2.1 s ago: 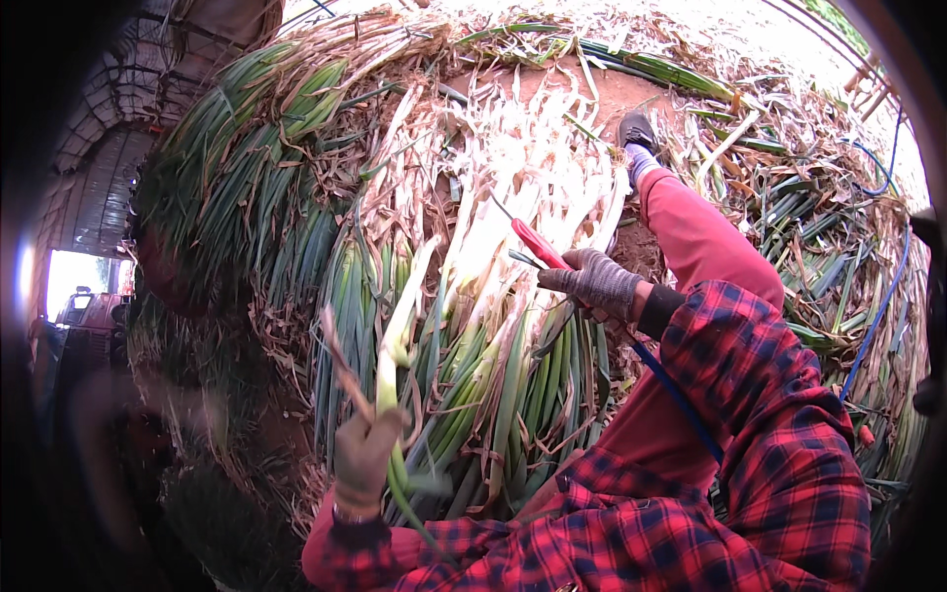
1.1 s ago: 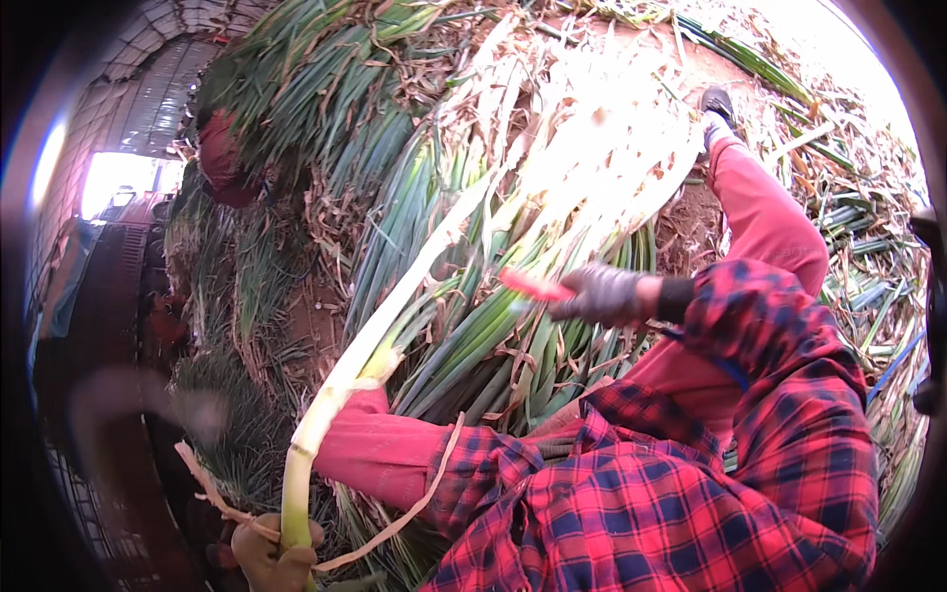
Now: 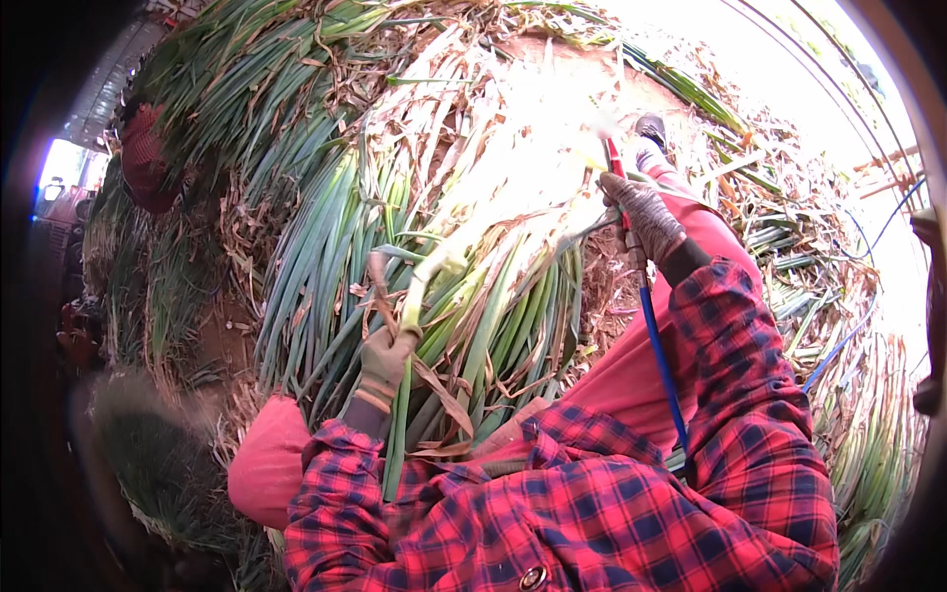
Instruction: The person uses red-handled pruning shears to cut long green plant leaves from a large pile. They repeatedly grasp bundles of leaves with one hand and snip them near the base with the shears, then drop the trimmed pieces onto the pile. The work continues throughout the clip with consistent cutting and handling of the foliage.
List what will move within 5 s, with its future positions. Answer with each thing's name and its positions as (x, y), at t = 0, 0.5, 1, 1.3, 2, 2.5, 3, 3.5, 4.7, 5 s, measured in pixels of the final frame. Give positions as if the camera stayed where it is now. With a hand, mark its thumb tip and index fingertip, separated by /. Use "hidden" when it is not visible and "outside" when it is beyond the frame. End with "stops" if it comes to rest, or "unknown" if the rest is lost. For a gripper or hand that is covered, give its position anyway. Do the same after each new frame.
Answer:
red air blow gun with blue hose: (616, 166) (557, 208) (553, 189) (545, 310) (532, 257) (557, 207) (523, 232) (551, 207) (542, 249) (530, 265)
long green onion with bent stalk: (420, 284) (457, 295) (451, 304) (447, 301) (460, 290) (450, 291) (450, 291) (450, 291) hidden hidden
thick green onion with broad leaves: hidden hidden hidden hidden hidden hidden (362, 169) (409, 242) (463, 274) (461, 275)
left hand: (413, 326)/(418, 328) (450, 328)/(432, 329) (438, 331)/(437, 337) (451, 320)/(431, 319) (460, 332)/(436, 325) (407, 218)/(385, 202) (365, 191)/(344, 175) (394, 284)/(407, 283) (451, 304)/(455, 303) (448, 302)/(453, 306)
right hand: (607, 187)/(615, 212) (549, 226)/(562, 241) (546, 204)/(562, 220) (545, 340)/(558, 340) (527, 277)/(545, 285) (548, 224)/(558, 237) (523, 258)/(531, 258) (544, 230)/(550, 242) (534, 270)/(551, 284) (531, 274)/(550, 283)

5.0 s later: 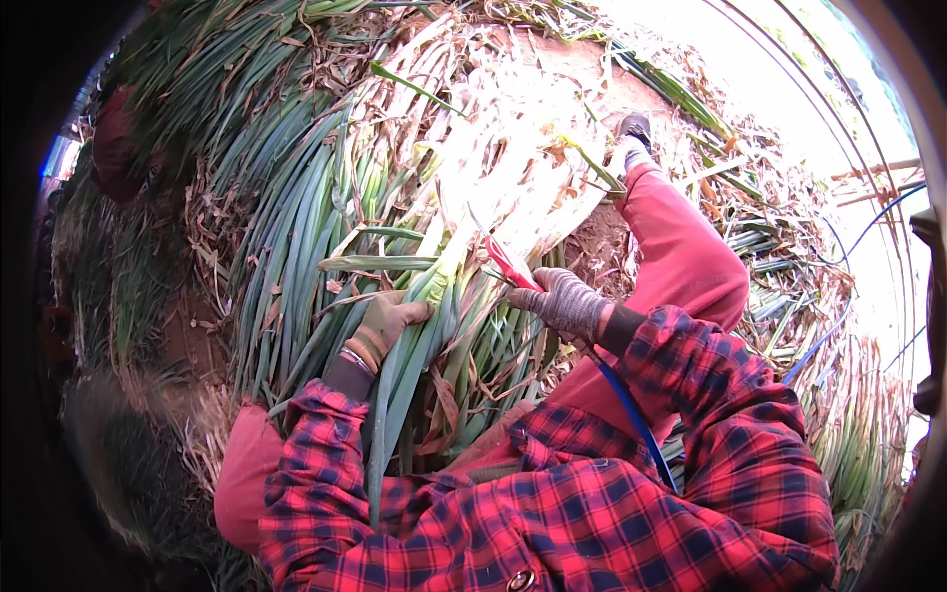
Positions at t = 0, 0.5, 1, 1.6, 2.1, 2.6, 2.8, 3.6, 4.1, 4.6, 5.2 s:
red air blow gun with blue hose: (511, 266) (545, 198) (563, 184) (530, 204) (517, 209) (509, 219) (516, 220) (570, 229) (541, 274) (546, 193) (534, 288)
thick green onion with broad leaves: (440, 278) (442, 275) (436, 274) (433, 255) (433, 255) (433, 255) (433, 255) hidden hidden hidden hidden
green onion bunch with dry leaf band: hidden hidden hidden (327, 170) (316, 187) (316, 185) (338, 180) (435, 253) (441, 277) (446, 264) (438, 275)
left hand: (424, 306)/(429, 310) (422, 301)/(429, 306) (428, 304)/(423, 310) (353, 185)/(305, 165) (325, 212)/(306, 208) (333, 186)/(306, 145) (334, 195)/(311, 164) (448, 279)/(419, 259) (464, 293)/(433, 269) (455, 284)/(440, 275) (438, 265)/(440, 276)
right hand: (512, 276)/(530, 285) (532, 207)/(547, 222) (548, 199)/(551, 215) (525, 228)/(529, 239) (511, 236)/(521, 247) (506, 246)/(512, 252) (506, 249)/(515, 257) (555, 257)/(556, 270) (539, 310)/(550, 318) (538, 212)/(552, 224) (535, 319)/(545, 323)

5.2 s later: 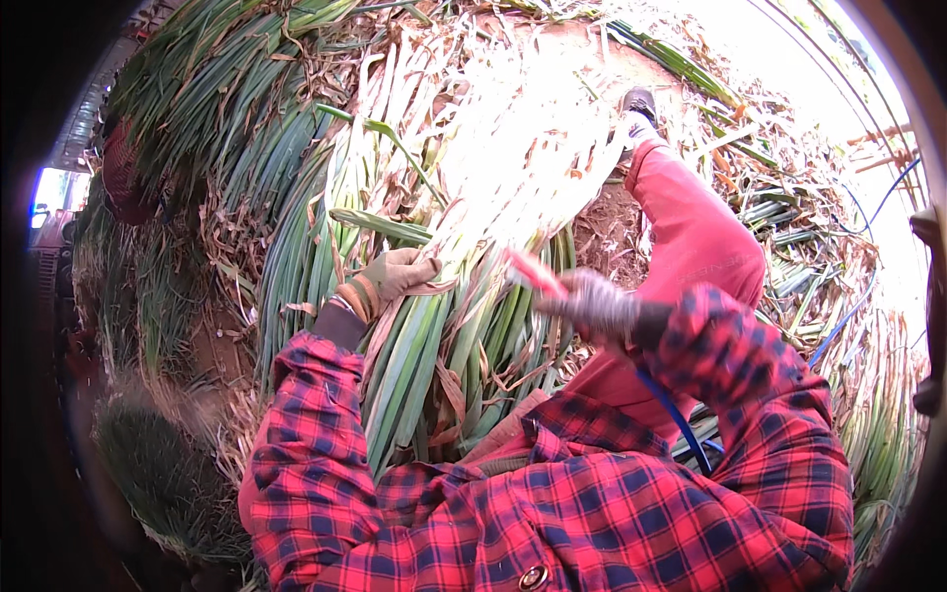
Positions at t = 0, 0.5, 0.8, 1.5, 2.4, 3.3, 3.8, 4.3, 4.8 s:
red air blow gun with blue hose: (536, 275) (547, 249) (521, 334) (523, 202) (519, 254) (519, 178) (516, 176) (568, 194) (537, 323)
small bunch of green onions: hidden hidden hidden hidden hidden (337, 181) (322, 186) (394, 205) (443, 263)
left hand: (439, 259)/(444, 270) (434, 270)/(441, 266) (442, 276)/(424, 260) (441, 269)/(431, 270) (427, 262)/(425, 266) (367, 185)/(345, 174) (348, 206)/(331, 187) (415, 228)/(385, 206) (467, 281)/(427, 250)
right hand: (537, 307)/(551, 311) (543, 277)/(555, 290) (526, 357)/(534, 346) (511, 220)/(528, 231) (523, 277)/(542, 280) (522, 199)/(540, 213) (515, 200)/(532, 214) (557, 215)/(567, 233) (538, 352)/(547, 348)

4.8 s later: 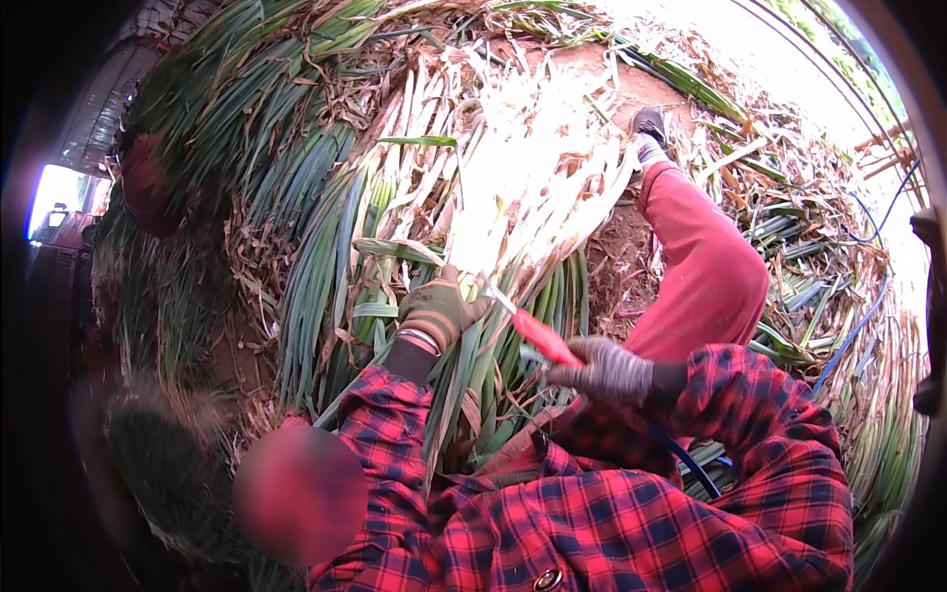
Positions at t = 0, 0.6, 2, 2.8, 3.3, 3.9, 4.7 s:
red air blow gun with blue hose: (546, 342) (542, 315) (577, 198) (561, 193) (543, 200) (550, 211) (532, 230)
small bunch of green onions: (459, 286) (460, 284) (468, 280) (427, 272) (426, 264) (426, 264) hidden
small bunch of green onions: hidden hidden hidden hidden (374, 268) (379, 254) (440, 257)
left hand: (482, 303)/(444, 273) (482, 303)/(442, 272) (485, 301)/(453, 266) (431, 208)/(430, 217) (397, 291)/(376, 266) (393, 256)/(376, 254) (461, 280)/(428, 270)
right hand: (547, 369)/(557, 366) (543, 348)/(555, 352) (563, 207)/(570, 223) (552, 213)/(561, 233) (538, 222)/(549, 240) (545, 236)/(555, 252) (525, 247)/(538, 264)

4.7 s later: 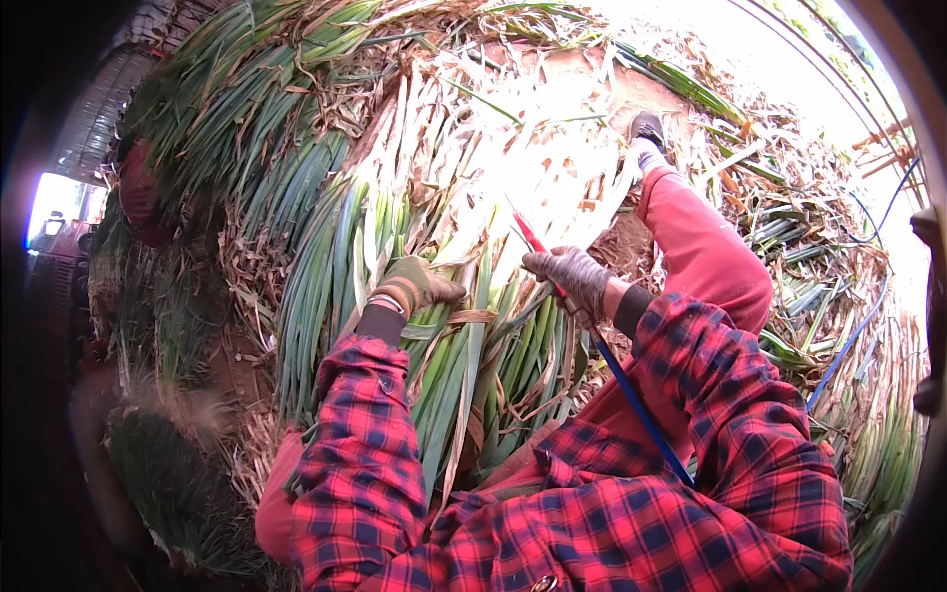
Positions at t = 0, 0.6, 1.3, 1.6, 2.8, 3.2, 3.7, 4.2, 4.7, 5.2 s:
red air blow gun with blue hose: (533, 241) (534, 150) (520, 298) (531, 221) (534, 265) (539, 261) (537, 260) (513, 330) (508, 317) (515, 286)
green onions with brown skins: hidden hidden hidden hidden (373, 177) (374, 181) (378, 237) (418, 277) (428, 278) (436, 276)
left hand: (461, 293)/(426, 282) (457, 294)/(432, 286) (452, 297)/(445, 279) (452, 296)/(433, 284) (406, 209)/(379, 179) (391, 203)/(369, 181) (381, 271)/(369, 260) (445, 293)/(419, 282) (443, 294)/(421, 285) (450, 295)/(430, 287)
right hand: (526, 259)/(540, 276) (522, 161)/(539, 180) (518, 328)/(537, 333) (523, 242)/(540, 257) (533, 297)/(538, 303) (535, 295)/(537, 297) (536, 295)/(542, 303) (521, 350)/(533, 352) (515, 340)/(532, 338) (514, 315)/(533, 321)

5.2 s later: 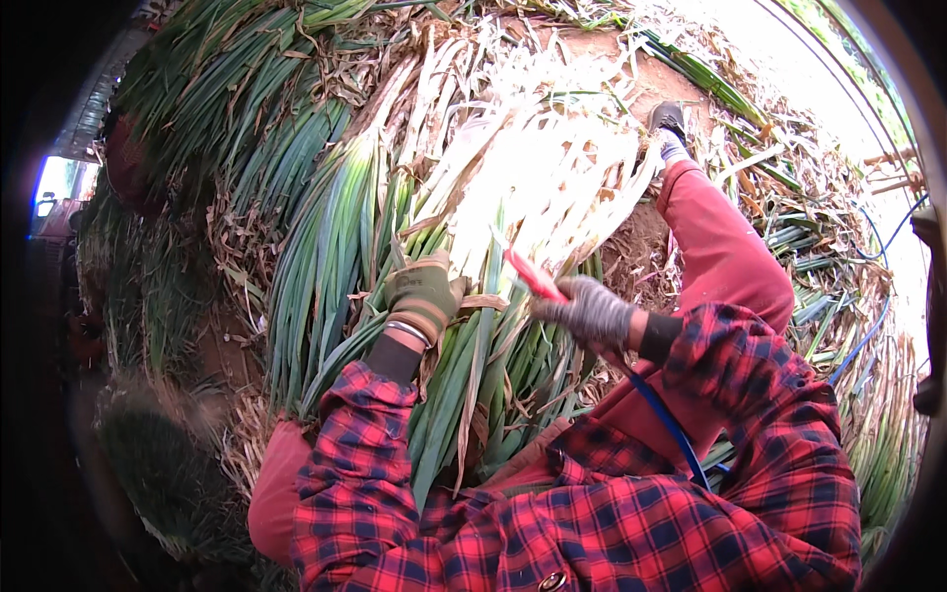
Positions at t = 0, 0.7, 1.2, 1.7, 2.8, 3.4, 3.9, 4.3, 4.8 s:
red air blow gun with blue hose: (534, 277) (543, 146) (537, 226) (548, 224) (537, 262) (559, 353) (549, 246) (550, 183) (571, 265)
leafy bunch of green onions: (357, 160) (357, 160) (357, 160) (357, 160) (336, 181) (461, 309) (459, 314) (460, 310) (462, 295)
left hand: (461, 281)/(439, 271) (462, 282)/(442, 272) (468, 279)/(444, 267) (463, 262)/(436, 264) (335, 220)/(331, 210) (474, 343)/(447, 318) (469, 342)/(446, 322) (467, 347)/(447, 323) (456, 289)/(426, 293)
right hand: (533, 309)/(551, 315) (534, 159)/(553, 177) (537, 248)/(557, 259) (545, 257)/(559, 270) (536, 302)/(542, 303) (563, 380)/(564, 374) (542, 269)/(555, 285) (539, 195)/(558, 214) (568, 293)/(581, 299)

